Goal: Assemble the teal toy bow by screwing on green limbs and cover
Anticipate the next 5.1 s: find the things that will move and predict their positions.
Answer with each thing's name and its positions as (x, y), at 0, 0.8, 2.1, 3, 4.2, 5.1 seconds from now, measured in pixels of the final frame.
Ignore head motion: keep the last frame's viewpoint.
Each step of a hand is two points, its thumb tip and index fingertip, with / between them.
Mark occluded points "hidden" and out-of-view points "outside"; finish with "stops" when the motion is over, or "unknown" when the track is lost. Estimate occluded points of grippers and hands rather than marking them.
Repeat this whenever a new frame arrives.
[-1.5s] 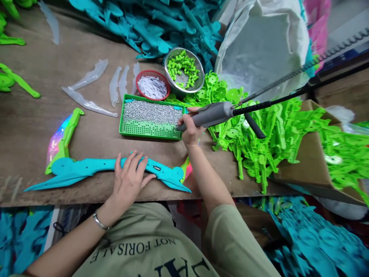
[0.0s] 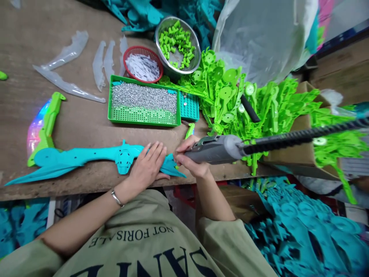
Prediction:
teal toy bow with green limbs: (122, 156) (117, 155) (113, 155) (120, 155) stops
gray hanging electric screwdriver: (214, 150) (209, 101) hidden (196, 96) (178, 134) (197, 99)
left hand: (171, 174)/(166, 148) (160, 168)/(153, 142) (155, 166)/(157, 144) (159, 170)/(160, 153) (155, 170)/(162, 157) (120, 79)/(125, 80)
right hand: (175, 156)/(178, 150) (180, 98)/(183, 99) unknown

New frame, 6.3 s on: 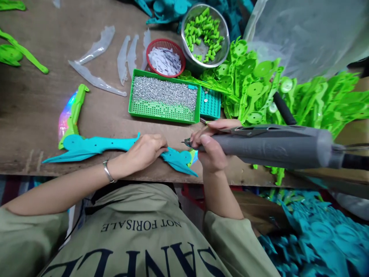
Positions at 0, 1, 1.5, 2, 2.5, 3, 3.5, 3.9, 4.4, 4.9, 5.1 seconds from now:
teal toy bow with green limbs: (128, 145) (131, 147) (140, 150) (140, 150) (141, 149) (136, 144) (141, 149) (145, 148) stops
gray hanging electric screwdriver: (268, 146) (258, 153) (248, 154) (234, 128) (223, 106) (213, 88) (202, 86) (216, 91) (168, 122) (193, 82) (185, 79)
left hand: (165, 148)/(162, 151) (165, 153)/(163, 155) (161, 165)/(169, 155) (162, 166)/(169, 155) (162, 165)/(169, 157) (155, 164)/(154, 149) (143, 164)/(134, 143) (147, 161)/(138, 139) stops
right hand: (204, 135)/(211, 128) (192, 143)/(196, 136) (187, 146)/(188, 143) unknown

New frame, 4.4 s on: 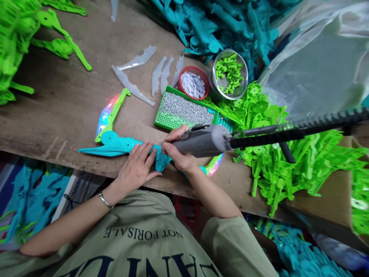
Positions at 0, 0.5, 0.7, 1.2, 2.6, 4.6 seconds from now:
gray hanging electric screwdriver: (202, 142) (239, 118) (223, 109) (216, 101) (208, 158) (190, 120)
left hand: (159, 169)/(158, 148) (160, 169)/(158, 148) (161, 169)/(158, 148) (161, 169)/(158, 149) (161, 170)/(159, 148) (158, 168)/(165, 162)
right hand: (162, 143)/(165, 138) (194, 116)/(200, 110) (192, 103)/(195, 99) (185, 99)/(187, 98) (165, 166)/(169, 159) (147, 126)/(149, 118)

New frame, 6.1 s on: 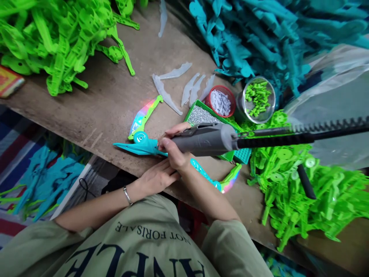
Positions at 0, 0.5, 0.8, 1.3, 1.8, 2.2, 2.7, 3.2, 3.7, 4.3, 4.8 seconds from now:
teal toy bow with green limbs: (193, 164) (172, 153) (186, 159) (186, 160) (189, 160) (187, 155) (165, 150) (185, 161) (186, 164) (190, 169) (192, 174)
gray hanging electric screwdriver: (205, 141) (223, 139) (246, 117) (238, 113) (207, 126) (177, 115) (205, 116) (277, 163) (264, 143) stops
left hand: (176, 175)/(181, 174) (176, 174)/(184, 172) (177, 176)/(187, 170) (177, 174)/(186, 169) (176, 175)/(183, 172) (174, 175)/(181, 173) (175, 173)/(183, 170) (179, 179)/(190, 169) (179, 174)/(192, 148) (189, 176)/(205, 155) (189, 177)/(209, 161)
right hand: (164, 138)/(167, 131) (178, 133)/(179, 123) (216, 106)/(215, 101) (209, 106)/(213, 105) (158, 125)/(162, 115) (133, 124)/(137, 125) (162, 117)/(162, 116) (242, 162)/(254, 143) (214, 177)/(218, 167) (203, 181)/(198, 165) (201, 187)/(197, 174)

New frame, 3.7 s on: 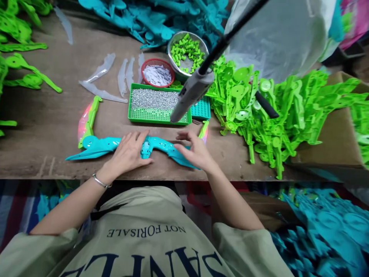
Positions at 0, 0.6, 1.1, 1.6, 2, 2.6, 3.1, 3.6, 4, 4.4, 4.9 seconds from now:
teal toy bow with green limbs: (148, 145) (145, 148) (144, 150) (152, 148) (153, 149) (156, 157) (147, 150) (143, 145) (132, 153) (127, 160) (119, 164)
black-handled hammer with cloth-wrapped head: (265, 104) (265, 104) (265, 104) (265, 104) (265, 104) (265, 104) (265, 104) (265, 104) (265, 104) (265, 104) (264, 96)
left hand: (149, 158)/(147, 130) (149, 155)/(143, 129) (148, 155)/(144, 132) (168, 153)/(171, 144) (171, 149)/(167, 146) (161, 156)/(171, 149) (154, 142)/(158, 124) (68, 149)/(71, 141) (107, 177)/(108, 178) (155, 164)/(155, 158) (158, 165)/(155, 154)
right hand: (174, 144)/(177, 134) (164, 152)/(153, 141) (162, 158)/(150, 149) (196, 161)/(210, 147) (189, 157)/(196, 149) (203, 174)/(224, 160) (199, 165)/(196, 164) (199, 161)/(196, 160) (179, 180)/(174, 182) (172, 200)/(167, 200) (266, 103)/(263, 100)

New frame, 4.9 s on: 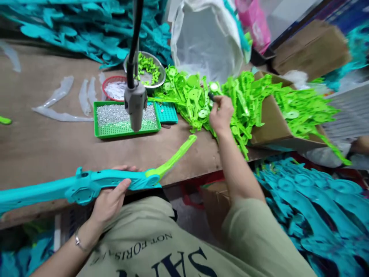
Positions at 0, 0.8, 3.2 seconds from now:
teal toy bow with green limbs: (84, 187) (74, 223) (115, 209)
black-handled hammer with cloth-wrapped head: (212, 98) (219, 87) hidden
left hand: (128, 178)/(127, 167) (129, 199)/(126, 186) (142, 202)/(145, 199)
right hand: (213, 103)/(210, 101) (224, 78)/(223, 91) unknown

